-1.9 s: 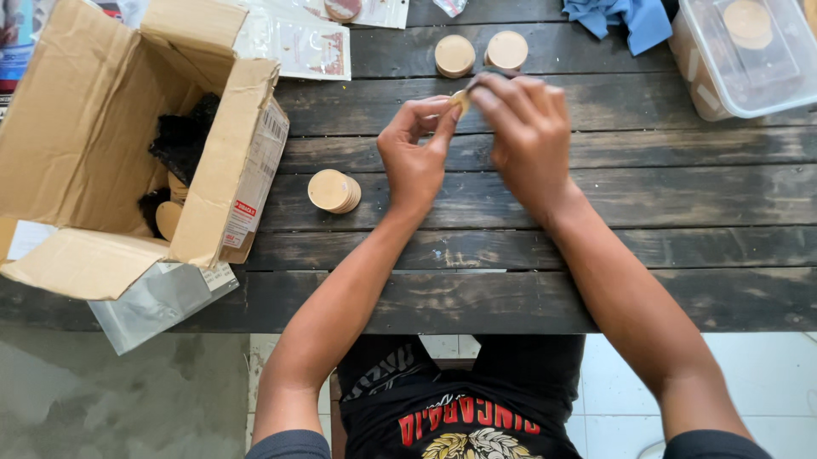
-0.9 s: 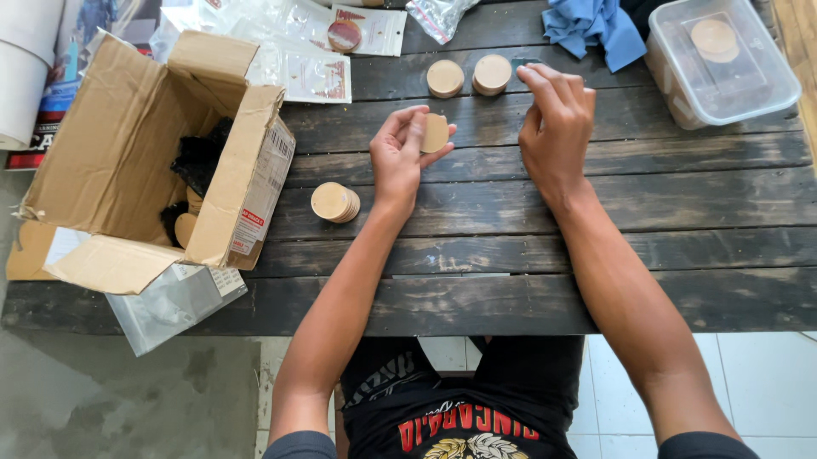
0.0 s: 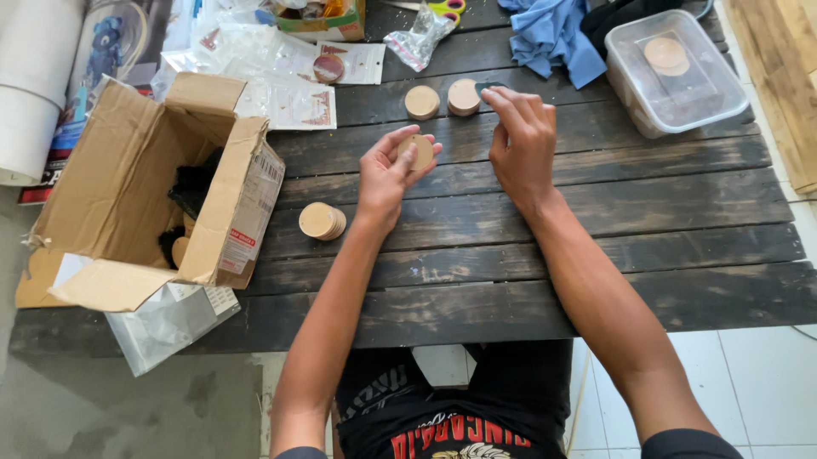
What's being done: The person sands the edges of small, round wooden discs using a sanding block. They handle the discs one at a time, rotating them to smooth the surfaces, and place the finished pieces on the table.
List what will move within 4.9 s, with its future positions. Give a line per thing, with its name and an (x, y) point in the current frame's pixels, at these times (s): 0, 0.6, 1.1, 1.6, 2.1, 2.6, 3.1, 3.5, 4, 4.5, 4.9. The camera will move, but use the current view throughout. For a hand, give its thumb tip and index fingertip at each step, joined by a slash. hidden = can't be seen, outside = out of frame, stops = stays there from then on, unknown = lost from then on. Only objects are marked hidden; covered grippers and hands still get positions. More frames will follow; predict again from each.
round wooden disc: (416, 153) (420, 97) (424, 100) (416, 102) stops
round wooden disc: (317, 219) (317, 219) (317, 219) (317, 219) (317, 219) (314, 222) (304, 233) (306, 233) (449, 203) (470, 180) (437, 164)
folded dark sandpaper: (488, 88) (484, 89) (482, 91) (479, 87) (475, 84) (476, 101) (477, 103) (478, 102) (468, 112) (467, 119) (452, 124)
left hand: (415, 146)/(419, 131) (441, 104)/(418, 75) (450, 105)/(421, 70) (377, 200)/(419, 203) (324, 223)/(300, 196) (332, 232)/(294, 205) (322, 244)/(282, 224) (321, 246)/(291, 223) (453, 216)/(447, 174) (468, 184)/(467, 168) (441, 167)/(430, 165)
right hand: (509, 121)/(481, 93) (506, 115)/(480, 96) (503, 117)/(476, 97) (504, 117)/(475, 93) (498, 110)/(473, 91) (498, 122)/(473, 106) (497, 123)/(473, 108) (497, 124)/(473, 109) (481, 128)/(466, 118) (477, 131)/(467, 126) (464, 139)/(452, 130)

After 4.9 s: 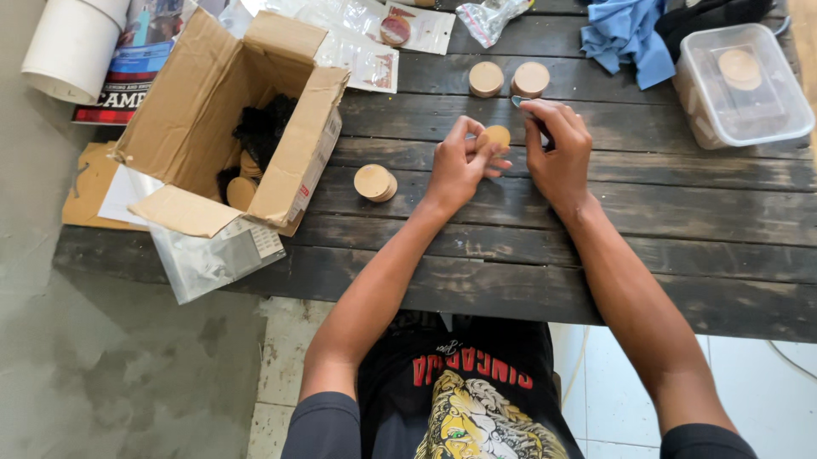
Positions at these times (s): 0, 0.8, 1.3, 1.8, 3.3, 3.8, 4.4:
left hand: (498, 143)/(487, 139) (511, 161)/(507, 148) (502, 152)/(497, 127) (512, 156)/(500, 150) (489, 151)/(493, 107) (498, 159)/(494, 113) (506, 159)/(491, 110)

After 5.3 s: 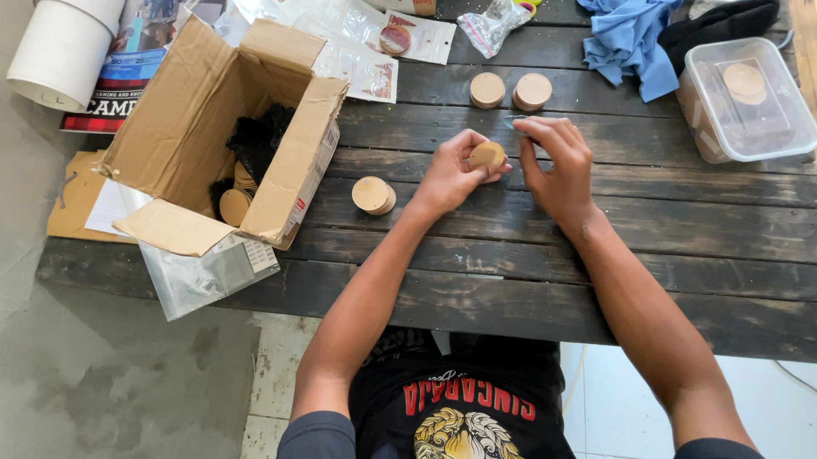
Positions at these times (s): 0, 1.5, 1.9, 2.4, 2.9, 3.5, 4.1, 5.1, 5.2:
round wooden disc: (486, 158) (482, 140) (482, 142) (477, 145) (472, 150) (475, 131) (472, 145) (479, 140) (477, 140)
folded dark sandpaper: (513, 124) (516, 109) (494, 119) (492, 116) (486, 120) (513, 102) (489, 118) stops
left hand: (499, 164)/(494, 147) (487, 141)/(489, 153) (486, 143)/(490, 156) (487, 142)/(484, 159) (485, 140)/(483, 159) (480, 133)/(479, 128) (483, 138)/(488, 148) (483, 139)/(480, 154) (481, 141)/(476, 158)
right hand: (524, 135)/(514, 124) (523, 129)/(508, 123) (503, 138)/(487, 133) (494, 135)/(476, 129) (491, 141)/(473, 134) (520, 126)/(504, 114) (492, 138)/(474, 130) (499, 133)/(483, 119) (491, 141)/(473, 128)

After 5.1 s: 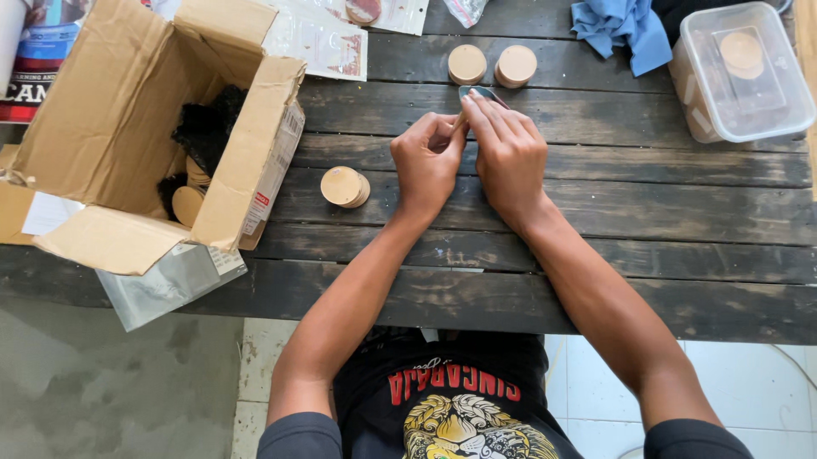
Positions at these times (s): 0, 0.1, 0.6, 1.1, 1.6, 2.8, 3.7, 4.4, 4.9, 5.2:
folded dark sandpaper: (475, 93) (471, 97) (469, 98) (479, 89) (478, 88) (473, 97) (489, 86) (479, 88) (496, 80) (483, 84)
left hand: (463, 122)/(460, 139) (461, 124)/(456, 144) (458, 121)/(450, 129) (467, 117)/(453, 132) (466, 116)/(451, 131) (462, 119)/(461, 122) (469, 117)/(452, 121) (464, 113)/(445, 134) (474, 119)/(458, 87) (465, 114)/(458, 112)
right hand: (480, 117)/(462, 101) (471, 127)/(451, 112) (474, 129)/(450, 116) (484, 115)/(466, 101) (478, 111)/(463, 98) (481, 129)/(458, 115) (502, 109)/(481, 94) (488, 111)/(467, 101) (511, 106)/(489, 89) (481, 113)/(468, 101)

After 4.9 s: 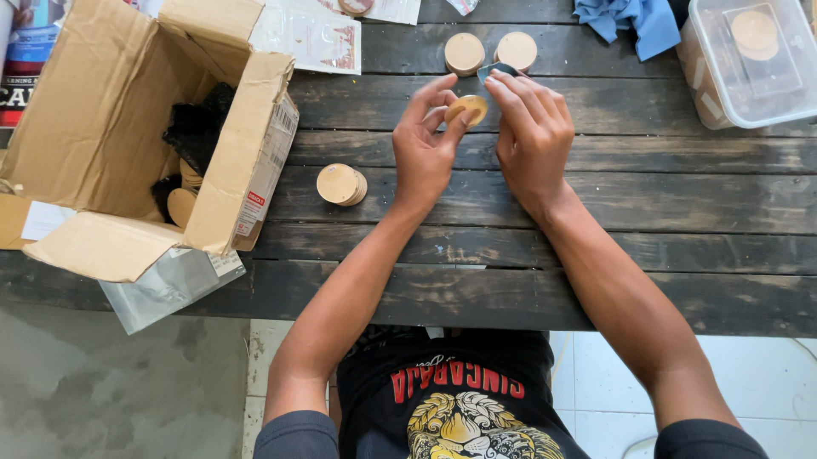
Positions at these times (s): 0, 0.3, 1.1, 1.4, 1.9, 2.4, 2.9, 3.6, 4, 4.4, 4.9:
folded dark sandpaper: (495, 71) (481, 76) (466, 97) (464, 96) (469, 90) (474, 83) (471, 86) (458, 103) (474, 83) (474, 84) (498, 71)
left hand: (473, 113)/(456, 80) (464, 107)/(457, 105) (462, 119)/(448, 131) (463, 118)/(446, 135) (461, 108)/(464, 105) (468, 110)/(466, 108) (461, 108)/(453, 119) (458, 112)/(449, 114) (458, 108)/(444, 122) stops
right hand: (511, 98)/(487, 82) (480, 106)/(466, 94) (480, 125)/(454, 115) (472, 125)/(451, 114) (474, 116)/(459, 104) (488, 106)/(463, 94) (472, 111)/(460, 98) (465, 126)/(443, 120) (487, 109)/(462, 95) (486, 107)/(463, 99) (518, 100)/(493, 84)

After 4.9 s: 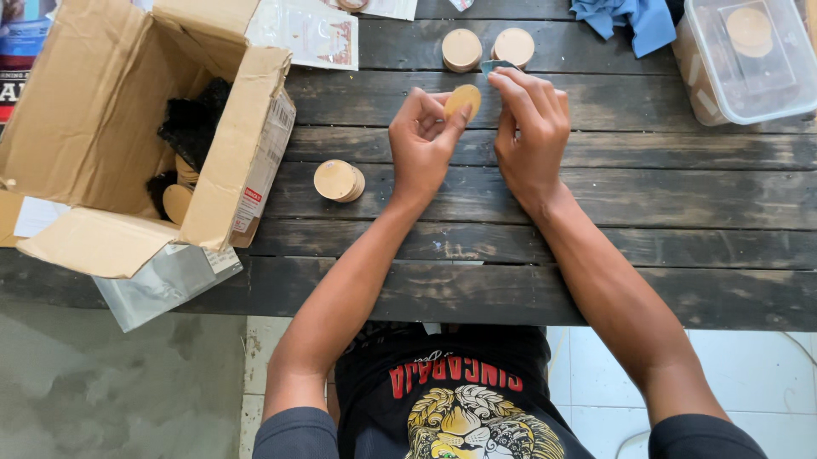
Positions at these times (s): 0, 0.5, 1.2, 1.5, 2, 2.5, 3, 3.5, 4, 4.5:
round wooden disc: (462, 103) (451, 117) (459, 110) (456, 113) (461, 104) (462, 102) (459, 103) (457, 103) (457, 101) hidden
folded dark sandpaper: (495, 66) (464, 91) (472, 76) (470, 80) (489, 70) (474, 76) (458, 90) (476, 77) (491, 68) (469, 89)
left hand: (469, 107)/(442, 123) (464, 113)/(443, 136) (467, 108)/(443, 136) (464, 110)/(444, 133) (467, 108)/(445, 120) (466, 109)/(450, 114) (456, 107)/(436, 126) (462, 107)/(441, 123) (464, 104)/(463, 90) (462, 109)/(460, 113)
right hand: (515, 96)/(490, 80) (470, 115)/(454, 108) (484, 99)/(462, 88) (477, 104)/(459, 91) (506, 95)/(485, 78) (489, 99)/(468, 83) (466, 116)/(449, 104) (490, 100)/(466, 85) (506, 94)/(484, 78) (480, 111)/(459, 105)

